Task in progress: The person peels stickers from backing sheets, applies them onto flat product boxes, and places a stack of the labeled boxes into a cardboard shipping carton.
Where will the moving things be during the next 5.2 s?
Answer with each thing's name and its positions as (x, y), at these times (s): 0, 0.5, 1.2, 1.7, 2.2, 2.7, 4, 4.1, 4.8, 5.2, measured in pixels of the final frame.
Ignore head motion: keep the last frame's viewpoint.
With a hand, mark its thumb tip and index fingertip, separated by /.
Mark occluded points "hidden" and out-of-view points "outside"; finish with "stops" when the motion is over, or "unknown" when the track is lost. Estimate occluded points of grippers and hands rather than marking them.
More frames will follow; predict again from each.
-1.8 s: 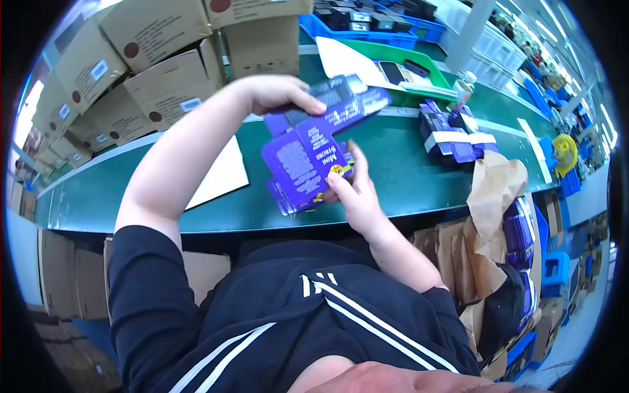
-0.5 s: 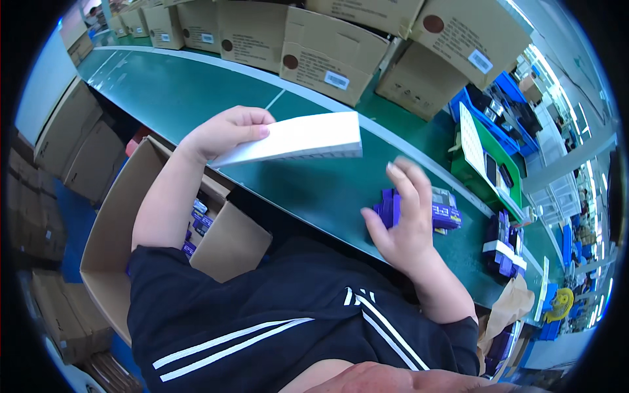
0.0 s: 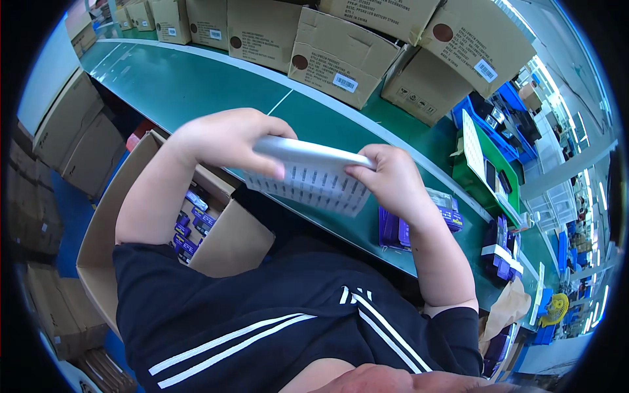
white sticker sheet: (310, 177) (296, 181) (296, 173) (297, 171) (307, 171) (305, 177) (321, 169) (321, 170) (284, 191) (314, 238)
left hand: (277, 159)/(281, 151) (282, 202)/(279, 195) (315, 207)/(304, 201) (315, 207)/(306, 199) (311, 202)/(302, 190) (295, 199)/(290, 186) (275, 190)/(272, 182) (275, 189)/(272, 182) (262, 198)/(271, 169) (281, 239)/(293, 226)
right hand: (353, 183)/(353, 181) (332, 220)/(330, 215) (331, 211)/(334, 212) (334, 212)/(337, 212) (335, 204)/(338, 206) (317, 201)/(323, 201) (292, 188)/(300, 185) (292, 187)/(300, 185) (286, 182)/(283, 176) (348, 266)/(338, 252)

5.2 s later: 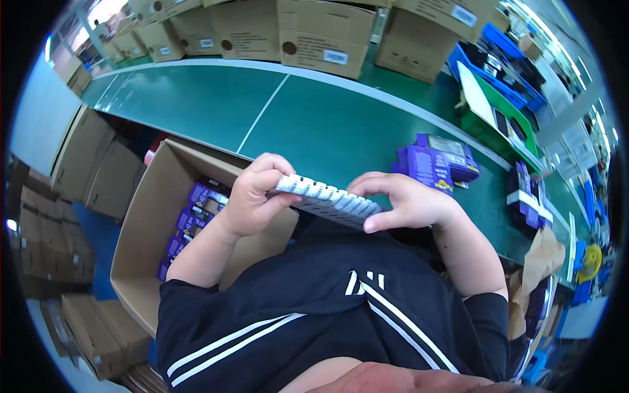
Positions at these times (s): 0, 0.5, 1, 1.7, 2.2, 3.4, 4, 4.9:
white sticker sheet: (329, 201) (374, 219) (369, 204) (367, 196) stops
flat purple box: (436, 162) (436, 162) (436, 162) (433, 162) (433, 170) (433, 170) (426, 123) (382, 116)
small white sticker: hidden hidden (374, 191) (468, 145) (432, 151) hidden (414, 98) (372, 106)
small white sticker: hidden hidden hidden (476, 117) (440, 125) (444, 124) (479, 98) (430, 155)
left hand: (295, 203)/(303, 186) (360, 212)/(364, 208) (368, 196)/(364, 197) (409, 146)/(412, 134) (420, 170)/(420, 146) (427, 167)/(434, 151) (407, 107)/(412, 100) (418, 169)/(422, 160)
right hand: (363, 218)/(351, 206) (402, 232)/(402, 216) (383, 199)/(388, 194) (476, 141)/(480, 127) (441, 149)/(448, 133) (448, 162)/(455, 133) (471, 144)/(481, 112) (441, 150)/(443, 156)

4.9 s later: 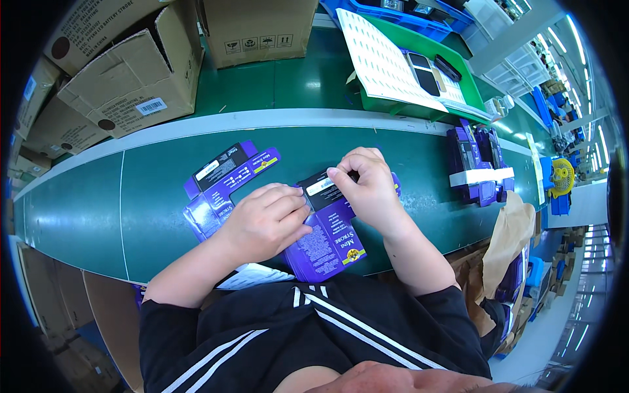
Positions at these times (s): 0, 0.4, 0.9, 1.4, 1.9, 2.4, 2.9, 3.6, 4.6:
white sticker sheet: (254, 276) (254, 276) (254, 276) (254, 276) (272, 273) (268, 298) (267, 294) (261, 278) (261, 278)
flat purple box: (329, 216) (329, 216) (332, 216) (280, 175) (223, 190) stops
small white sticker: (319, 186) (321, 184) (330, 180) (265, 134) (209, 170) stops
small white sticker: hidden hidden hidden hidden hidden hidden hidden (321, 184) (332, 177)
small white sticker: hidden hidden hidden hidden hidden hidden (304, 320) (327, 137) (339, 136)
left hand: (305, 224)/(306, 212) (303, 223)/(309, 207) (313, 211)/(325, 192) (253, 152)/(265, 128) (263, 271)/(262, 264) (261, 293)/(250, 295) (257, 287)/(257, 290) (311, 230)/(312, 206) (320, 218)/(325, 189)
right hand: (334, 172)/(340, 179) (336, 172)/(341, 178) (360, 201)/(351, 158) (365, 180)/(367, 112) (314, 258)/(299, 240) (283, 295)/(278, 289) (325, 291)/(319, 297) (337, 173)/(343, 143) (360, 195)/(354, 145)

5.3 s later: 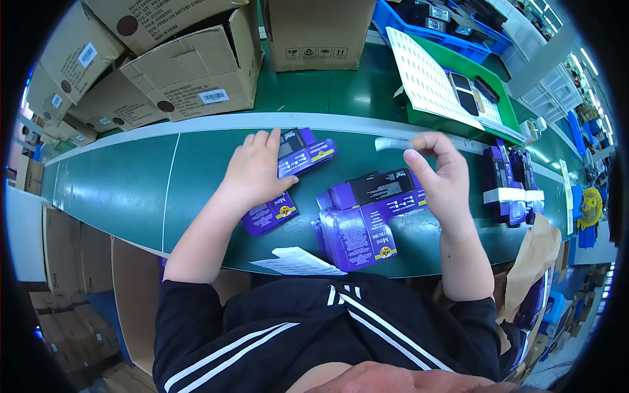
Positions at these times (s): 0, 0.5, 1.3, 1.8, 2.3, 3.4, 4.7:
white sticker sheet: (298, 262) (298, 262) (298, 262) (298, 262) (298, 262) (293, 279) (305, 262)
flat purple box: (287, 175) (272, 174) (272, 174) (272, 174) (272, 174) hidden hidden
flat purple box: (366, 211) (366, 211) (366, 211) (371, 209) (360, 199) (268, 183) (268, 183)
small white sticker: (305, 167) (261, 161) (261, 161) (261, 161) (261, 161) hidden hidden
small white sticker: (392, 143) (368, 186) (379, 182) (372, 181) (363, 158) (259, 166) (259, 166)
left hand: (287, 174)/(275, 130) (347, 225)/(352, 199) (352, 216)/(368, 195) (356, 197)/(367, 170) (352, 164)/(359, 144) (289, 274)/(282, 272) (356, 234)/(357, 206)
right hand: (401, 163)/(407, 143) (382, 177)/(386, 184) (387, 179)/(390, 173) (411, 212)/(399, 159) (403, 198)/(391, 140) (325, 285)/(320, 279) (374, 181)/(381, 153)

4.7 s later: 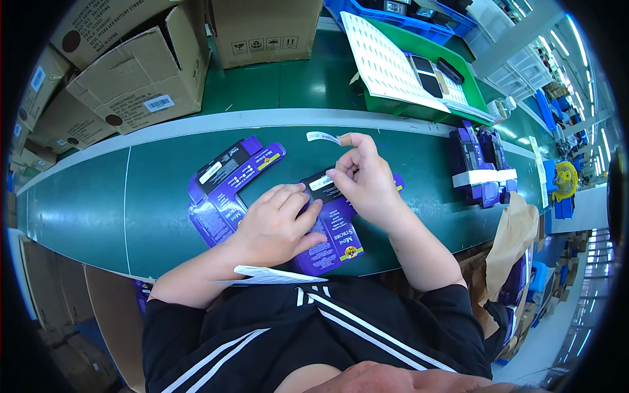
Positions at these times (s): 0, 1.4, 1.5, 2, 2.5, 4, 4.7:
white sticker sheet: (270, 276) (270, 276) (270, 276) (270, 276) (270, 276) (270, 276) (266, 290)
flat purple box: (335, 216) (306, 188) (251, 174) (228, 184) (228, 184) hidden hidden
flat purple box: hidden (330, 213) (330, 213) (330, 213) (330, 213) (238, 186) (225, 188)
small white sticker: (321, 182) hidden hidden (214, 167) (214, 167) hidden hidden
small white sticker: (323, 137) (298, 91) (344, 72) (328, 180) (327, 180) hidden (208, 169)
left hand: (320, 234)/(318, 205) (303, 191)/(294, 125) (263, 178)/(248, 120) (313, 229)/(316, 200) (313, 228)/(316, 201) (245, 204)/(232, 148) (255, 287)/(246, 287)
right hand: (334, 176)/(339, 145) (343, 182)/(334, 118) (346, 170)/(351, 118) (342, 171)/(348, 178) (340, 173)/(344, 178) (340, 197)/(334, 163) (311, 287)/(306, 278)

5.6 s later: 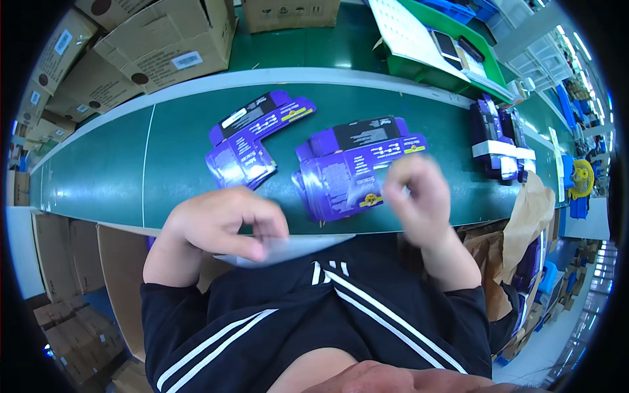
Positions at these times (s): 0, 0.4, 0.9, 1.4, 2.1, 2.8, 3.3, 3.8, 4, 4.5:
white sticker sheet: (295, 248) (282, 215) stops
flat purple box: (356, 162) (356, 162) (356, 162) (356, 162) (357, 155) (252, 129) (252, 129) (252, 129) (252, 129) hidden
flat purple box: hidden hidden hidden hidden hidden (358, 168) (358, 168) (358, 168) (360, 168) (289, 120)
small white sticker: hidden (358, 133) (347, 139) (349, 137) (237, 115) (237, 115) (237, 115) (237, 115) (237, 115) hidden
small white sticker: hidden (369, 85) (355, 93) (353, 96) (378, 89) (357, 131) (351, 135) (366, 129) (358, 131) hidden
left hand: (274, 239)/(282, 232) (341, 180)/(343, 148) (342, 183)/(340, 151) (342, 183)/(347, 150) (341, 163)/(347, 129) (331, 181)/(337, 142) (335, 185)/(340, 152) (350, 175)/(361, 143) (347, 175)/(357, 138) (298, 133)/(290, 77)
right hand: (378, 194)/(381, 177) (373, 120)/(381, 96) (362, 125)/(371, 102) (365, 130)/(369, 105) (392, 158)/(372, 98) (373, 119)/(375, 127) (366, 123)/(369, 132) (375, 132)/(376, 115) (388, 151)/(382, 112) (362, 125)/(355, 70)

